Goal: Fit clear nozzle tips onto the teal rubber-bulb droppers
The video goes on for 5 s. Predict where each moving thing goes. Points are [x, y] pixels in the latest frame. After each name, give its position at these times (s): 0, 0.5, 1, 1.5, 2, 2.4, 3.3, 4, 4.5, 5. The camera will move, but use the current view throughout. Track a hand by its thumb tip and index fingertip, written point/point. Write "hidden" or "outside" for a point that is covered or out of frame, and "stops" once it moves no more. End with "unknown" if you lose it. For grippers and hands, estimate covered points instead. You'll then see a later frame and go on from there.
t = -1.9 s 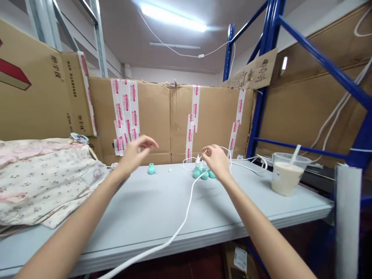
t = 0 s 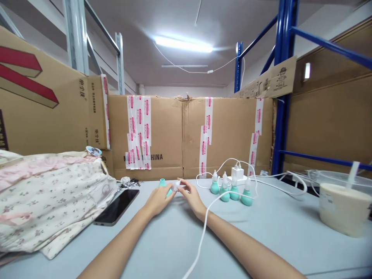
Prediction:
teal rubber-bulb dropper: [170, 192] [173, 194] [164, 186] [166, 187] [169, 194] [158, 196] [151, 199] stops
small white dropper tip: [178, 184] [182, 187] [188, 186] [185, 190] [187, 187] [178, 189] [174, 190] stops
clear plastic nozzle: [175, 188] [178, 190] [167, 179] [170, 181] [172, 192] [159, 194] hidden hidden hidden hidden
left hand: [176, 191]/[173, 192] [179, 193]/[176, 194] [170, 184]/[168, 186] [172, 185]/[169, 187] [172, 194]/[168, 194] [161, 196]/[154, 196] [175, 193]/[177, 191] [175, 191]/[175, 189] stops
right hand: [179, 187]/[178, 179] [181, 189]/[181, 184] [188, 189]/[186, 182] [186, 191]/[184, 190] [184, 190]/[184, 187] [178, 190]/[178, 186] [175, 191]/[175, 189] [175, 190]/[174, 189] [176, 189]/[175, 189] [175, 190]/[177, 188]

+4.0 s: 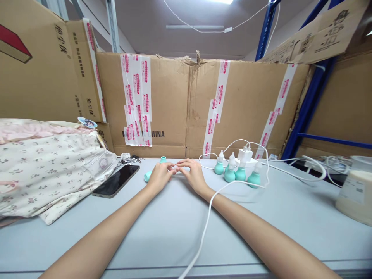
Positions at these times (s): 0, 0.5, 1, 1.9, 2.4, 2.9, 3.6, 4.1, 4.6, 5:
small white dropper tip: [175, 167] [175, 167] [175, 166] [161, 154] [165, 156] [165, 157] [166, 158] [170, 163] [172, 164] hidden
left hand: [176, 169]/[177, 168] [178, 168]/[178, 166] [177, 170]/[177, 167] [163, 156]/[161, 153] [166, 159]/[166, 155] [166, 160]/[165, 157] [167, 161]/[167, 158] [171, 165]/[172, 162] [174, 164]/[169, 167] [173, 163]/[170, 168]
right hand: [177, 168]/[175, 167] [177, 167]/[177, 167] [177, 168]/[179, 166] [178, 167]/[175, 163] [176, 167]/[174, 162] [191, 167]/[183, 166] [187, 171]/[184, 169] [183, 167]/[184, 166] [177, 164]/[176, 162] [173, 165]/[173, 162]

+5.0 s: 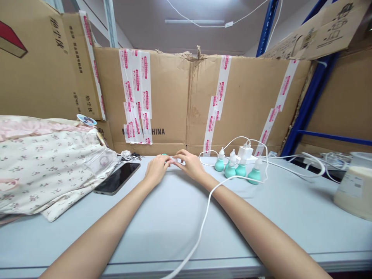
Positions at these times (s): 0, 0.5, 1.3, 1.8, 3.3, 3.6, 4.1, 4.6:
teal rubber-bulb dropper: hidden [154, 176] [158, 175] [161, 174] [165, 174] [162, 170] [152, 172] [153, 168]
clear plastic nozzle: hidden [160, 171] [165, 167] [168, 165] [173, 166] [172, 160] [166, 164] [166, 156]
left hand: [174, 161]/[171, 165] [163, 172]/[158, 167] [166, 167]/[162, 166] [170, 166]/[166, 166] [173, 165]/[172, 170] [171, 161]/[170, 163] [167, 165]/[166, 165] [166, 158]/[164, 157]
right hand: [174, 163]/[174, 159] [186, 160]/[187, 158] [186, 166]/[186, 164] [186, 161]/[187, 158] [177, 164]/[176, 164] [176, 159]/[177, 160] [193, 148]/[192, 149] [180, 165]/[181, 166]

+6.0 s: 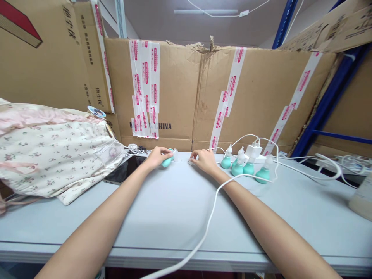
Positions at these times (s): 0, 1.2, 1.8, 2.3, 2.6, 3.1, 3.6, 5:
teal rubber-bulb dropper: [167, 162] [170, 163] [170, 156] [165, 151] [167, 153] [167, 159] [167, 158] [170, 162]
teal rubber-bulb dropper: [226, 162] [226, 162] [226, 162] [226, 162] [226, 162] [226, 162] [226, 162] [213, 135]
clear plastic nozzle: [175, 153] [178, 156] [178, 154] [185, 150] [178, 156] [176, 159] stops
left hand: [174, 154]/[172, 154] [180, 160]/[178, 156] [176, 155]/[171, 157] [173, 149]/[168, 151] [171, 152]/[169, 151] [170, 156]/[167, 154] [169, 162]/[164, 156] [172, 148]/[168, 140]
right hand: [191, 159]/[193, 159] [178, 156]/[178, 155] [177, 154]/[177, 152] [185, 152]/[188, 147] [177, 162]/[178, 156] [176, 164]/[177, 154] [178, 164]/[183, 162] [216, 135]/[214, 135]

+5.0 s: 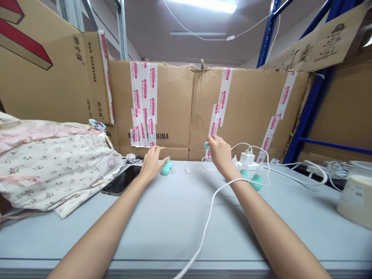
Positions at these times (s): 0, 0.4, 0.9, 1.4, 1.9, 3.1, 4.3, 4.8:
teal rubber-bulb dropper: [208, 145] [169, 158] [166, 158] [166, 160] stops
small white dropper tip: hidden [177, 152] [180, 151] [176, 158] [174, 159] stops
left hand: [169, 157]/[165, 150] [176, 159]/[174, 152] [172, 156]/[169, 155] [178, 159]/[177, 156] [176, 160]/[172, 160] [176, 159]/[172, 162] stops
right hand: [210, 145]/[208, 145] [178, 153]/[177, 149] [181, 151]/[181, 149] [178, 155]/[174, 158] [175, 159]/[175, 158] [177, 160]/[174, 156] [176, 160]/[176, 160] [177, 159]/[176, 159]

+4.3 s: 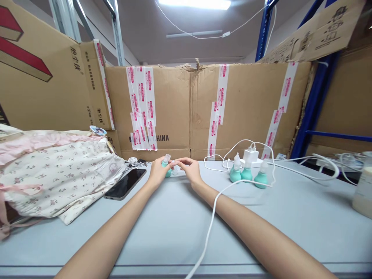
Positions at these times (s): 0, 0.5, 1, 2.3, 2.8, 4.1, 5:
teal rubber-bulb dropper: [165, 163] [166, 163] [156, 159] [156, 161] [157, 163] [154, 160] [149, 159]
small white dropper tip: [174, 163] [174, 162] [163, 157] hidden hidden hidden hidden
left hand: [176, 162]/[173, 166] [176, 162]/[170, 165] [165, 158]/[163, 157] [166, 159]/[162, 163] [167, 159]/[162, 163] [164, 156]/[160, 163] [157, 154]/[155, 160]
right hand: [175, 161]/[176, 161] [177, 160]/[177, 160] [182, 166]/[182, 166] [181, 172]/[181, 173] [182, 172]/[183, 170] [190, 172]/[190, 169] [183, 167]/[178, 165]

